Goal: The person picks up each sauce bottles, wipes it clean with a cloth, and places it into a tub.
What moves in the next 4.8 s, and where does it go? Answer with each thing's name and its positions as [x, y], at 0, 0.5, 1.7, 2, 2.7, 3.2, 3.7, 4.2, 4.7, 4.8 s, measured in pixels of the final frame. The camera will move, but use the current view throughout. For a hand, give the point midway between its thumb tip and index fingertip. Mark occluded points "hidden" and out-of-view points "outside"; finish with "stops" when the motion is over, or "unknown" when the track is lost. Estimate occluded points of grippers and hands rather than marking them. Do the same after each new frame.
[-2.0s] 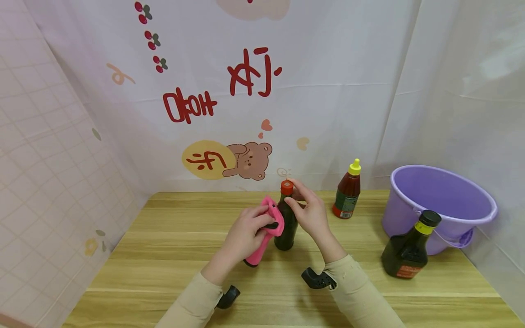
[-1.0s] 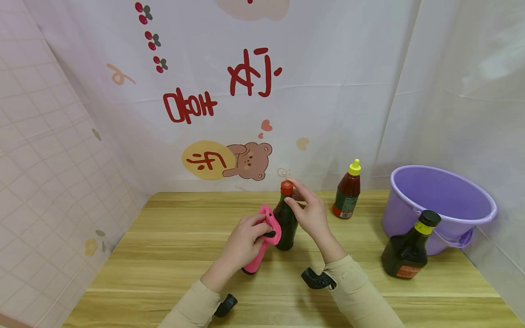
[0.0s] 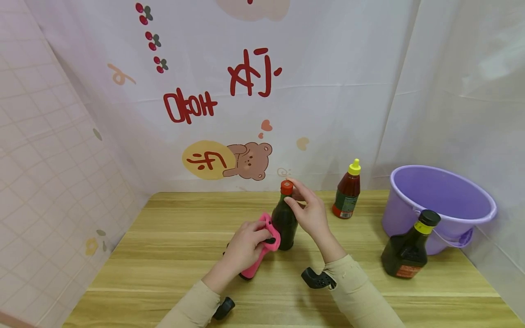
pink cloth with black trim: [261, 247] [260, 250] [258, 254] [258, 254] [250, 246] [249, 232] [250, 218] [264, 208] [271, 212] [271, 212]
left hand: [272, 242] [270, 246] [270, 250] [270, 250] [259, 238] [255, 222] [254, 207] [268, 200] [275, 204] [275, 205]

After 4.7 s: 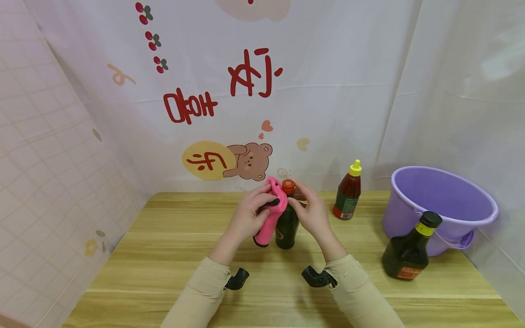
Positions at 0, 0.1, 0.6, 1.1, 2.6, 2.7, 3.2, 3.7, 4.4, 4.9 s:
pink cloth with black trim: [272, 213] [272, 213] [270, 219] [267, 227] [261, 243] [261, 243] [260, 250] [257, 252] [251, 218] [266, 212]
left hand: [275, 205] [275, 207] [274, 215] [271, 223] [270, 239] [271, 240] [271, 249] [271, 251] [257, 210] [271, 205]

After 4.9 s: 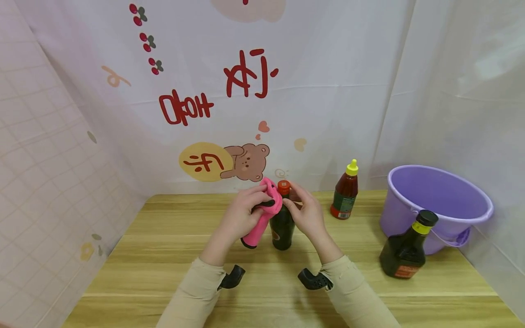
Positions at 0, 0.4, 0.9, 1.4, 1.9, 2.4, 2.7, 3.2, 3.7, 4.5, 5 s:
pink cloth with black trim: [263, 213] [264, 218] [261, 228] [258, 235] [257, 241] [257, 244] [256, 249] [256, 253] [255, 254] [246, 238] [247, 225]
left hand: [268, 205] [270, 212] [267, 222] [264, 229] [263, 235] [264, 238] [266, 243] [267, 249] [268, 249] [251, 229] [252, 214]

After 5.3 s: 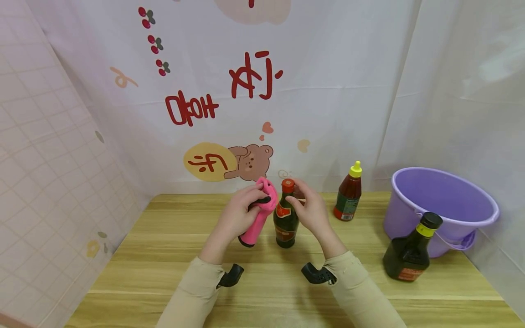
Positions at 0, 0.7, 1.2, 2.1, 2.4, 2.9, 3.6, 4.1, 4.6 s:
pink cloth with black trim: [259, 212] [269, 214] [268, 219] [263, 229] [262, 231] [261, 236] [260, 242] [259, 250] [257, 252]
left hand: [265, 203] [276, 205] [276, 210] [269, 222] [269, 225] [267, 229] [268, 237] [269, 245] [268, 247]

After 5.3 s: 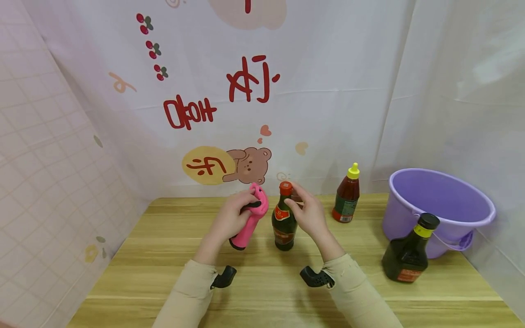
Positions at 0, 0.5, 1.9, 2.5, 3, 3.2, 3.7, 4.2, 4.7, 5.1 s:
pink cloth with black trim: [251, 218] [264, 212] [262, 230] [260, 236] [259, 239] [259, 240] [259, 245] [260, 248] [258, 252] [256, 255]
left hand: [256, 209] [269, 204] [268, 223] [265, 229] [265, 233] [265, 234] [265, 238] [267, 241] [268, 245] [270, 250]

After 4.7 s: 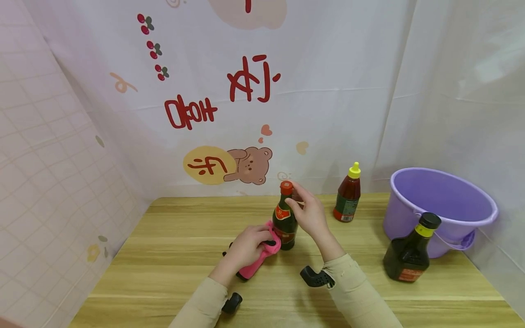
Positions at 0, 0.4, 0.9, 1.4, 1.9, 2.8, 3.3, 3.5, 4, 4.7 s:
pink cloth with black trim: [259, 251] [257, 254] [257, 255] [251, 246] [248, 231] [267, 213] [266, 220] [264, 224] [262, 232] [259, 241]
left hand: [269, 244] [271, 249] [270, 250] [258, 238] [253, 223] [271, 205] [271, 213] [270, 217] [266, 227] [264, 235]

